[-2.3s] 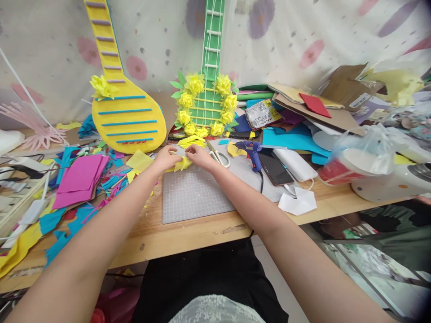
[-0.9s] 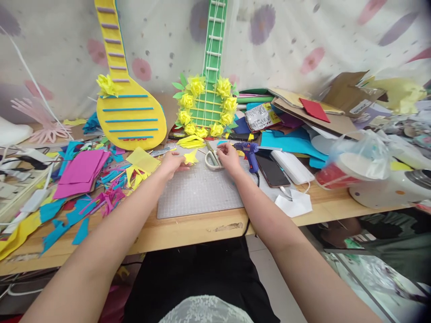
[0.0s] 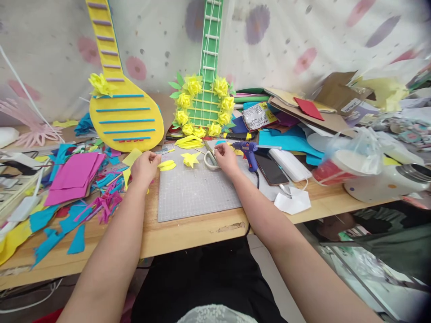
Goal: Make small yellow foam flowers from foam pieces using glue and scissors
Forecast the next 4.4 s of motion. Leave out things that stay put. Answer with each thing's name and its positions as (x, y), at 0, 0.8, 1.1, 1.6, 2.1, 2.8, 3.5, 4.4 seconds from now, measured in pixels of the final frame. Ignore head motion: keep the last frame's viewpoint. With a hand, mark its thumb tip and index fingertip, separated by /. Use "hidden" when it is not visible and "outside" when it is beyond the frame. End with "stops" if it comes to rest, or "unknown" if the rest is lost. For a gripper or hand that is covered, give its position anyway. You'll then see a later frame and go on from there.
blue hot glue gun: (247, 150) (247, 150) (247, 150) (247, 150) (247, 150) (250, 145) (205, 140) (193, 142)
yellow foam petal: (166, 163) (168, 162) (169, 161) (169, 161) (166, 160) (168, 154) stops
left hand: (159, 156)/(157, 160) (165, 163)/(163, 164) (164, 163)/(163, 163) (164, 162)/(164, 162) (159, 158)/(161, 159) (167, 154)/(167, 154) (170, 155)/(166, 155) (171, 155)/(167, 155)
right hand: (215, 152)/(215, 150) (215, 153)/(214, 151) (217, 153)/(215, 150) (227, 155)/(226, 154) (243, 161)/(249, 166) (243, 150)/(246, 152) (202, 147)/(209, 155) (190, 149)/(198, 153)

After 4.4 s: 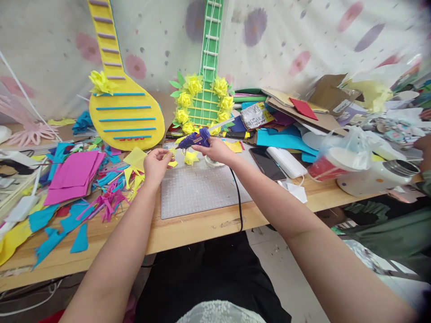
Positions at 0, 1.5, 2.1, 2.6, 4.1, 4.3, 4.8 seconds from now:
blue hot glue gun: (196, 139) (208, 135) (245, 145) (249, 146) stops
yellow foam petal: (172, 153) (171, 148) (169, 144) (182, 139) (195, 141) (193, 143) (189, 150)
left hand: (173, 153)/(169, 153) (171, 149)/(167, 149) (169, 145)/(164, 147) (187, 141)/(182, 141) (191, 146)/(188, 138) (191, 148)/(187, 141) (190, 149)/(185, 142)
right hand: (192, 147)/(199, 150) (204, 142)/(211, 147) (239, 149)/(242, 152) (231, 158)/(239, 159) (204, 145)/(202, 140) (207, 153)/(199, 144) (203, 157)/(193, 149)

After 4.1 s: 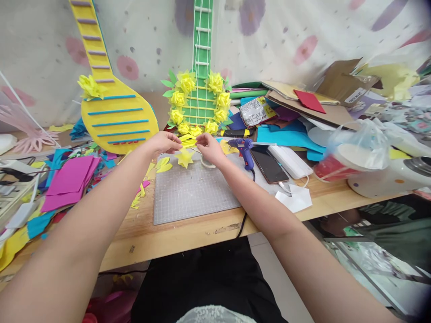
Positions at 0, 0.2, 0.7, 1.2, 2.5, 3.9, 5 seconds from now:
small yellow foam flower: (185, 159) (185, 159) (184, 159) (183, 159) (185, 162) (193, 156) (187, 162)
yellow foam petal: (188, 143) (186, 145) (183, 152) (181, 154) hidden hidden hidden
right hand: (198, 146)/(195, 142) (201, 155)/(192, 146) (197, 159)/(186, 151) (196, 159)/(184, 153) (198, 159)/(185, 147) (205, 136)/(210, 137) (193, 138)/(193, 134)

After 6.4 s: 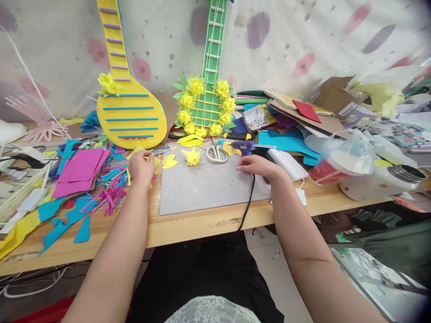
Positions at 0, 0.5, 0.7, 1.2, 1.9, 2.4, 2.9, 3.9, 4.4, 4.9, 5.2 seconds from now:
blue hot glue gun: (245, 147) (244, 147) (246, 145) (254, 142) (203, 144) (201, 144) (200, 142) (199, 142) (215, 136) (252, 145) (246, 148)
yellow foam petal: (157, 161) (161, 157) (163, 152) (173, 154) (176, 155) stops
left hand: (152, 155)/(152, 155) (165, 160)/(162, 160) (160, 155)/(158, 154) (171, 154)/(169, 153) (174, 155)/(173, 155) (175, 154)/(174, 154) (176, 155)/(175, 155) (176, 154)/(175, 154) (176, 154)/(175, 154) (174, 152)/(166, 153) (177, 153)/(171, 154)
right hand: (237, 168)/(241, 170) (235, 153)/(240, 155) (237, 148)/(240, 153) (243, 141)/(244, 147) (195, 152)/(203, 156) (194, 153)/(202, 155) (193, 151)/(201, 153) (193, 150)/(200, 153) (207, 143)/(212, 149) (242, 146)/(244, 151) (238, 152)/(242, 157)

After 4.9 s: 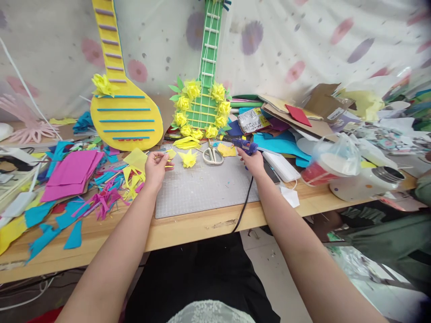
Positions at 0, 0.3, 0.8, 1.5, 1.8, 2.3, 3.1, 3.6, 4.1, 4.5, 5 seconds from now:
yellow foam petal: (171, 154) (173, 156) (174, 156) (179, 155) (182, 156) (183, 157) (184, 154) (184, 154) (185, 154) hidden hidden
left hand: (170, 154)/(163, 155) (173, 155)/(168, 157) (175, 161)/(170, 156) (180, 155)/(175, 155) (183, 155)/(180, 154) (184, 158)/(181, 158) (185, 158)/(179, 157) (185, 159)/(179, 156) (185, 159)/(180, 154) (185, 154)/(180, 149) (188, 158)/(186, 152)
right hand: (238, 148)/(240, 154) (233, 154)/(238, 160) (237, 156)/(248, 156) (209, 152)/(220, 152) (196, 142)/(197, 144) (194, 149)/(188, 149) (190, 152)/(187, 154) (190, 151)/(186, 153) (192, 152)/(187, 156) (202, 144)/(196, 145) (214, 151)/(208, 151)

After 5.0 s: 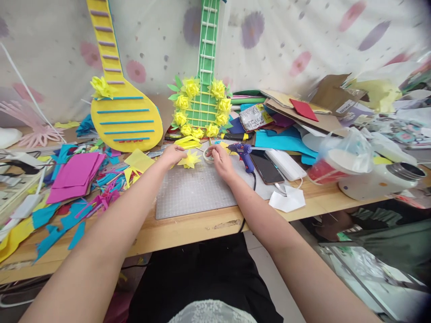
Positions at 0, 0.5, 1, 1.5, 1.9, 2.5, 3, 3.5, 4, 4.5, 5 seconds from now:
blue hot glue gun: (243, 152) (243, 152) (243, 152) (243, 152) (243, 152) (243, 152) (243, 151) (247, 147) (249, 137) (193, 148) (193, 149)
right hand: (214, 150)/(208, 150) (215, 151)/(209, 151) (216, 153)/(212, 153) (216, 154)/(212, 153) (215, 154)/(212, 154) (219, 162)/(215, 162) (238, 158)/(245, 158) (238, 149)/(240, 154) (238, 140)/(239, 144) (188, 156)/(195, 157) (188, 157)/(196, 157)

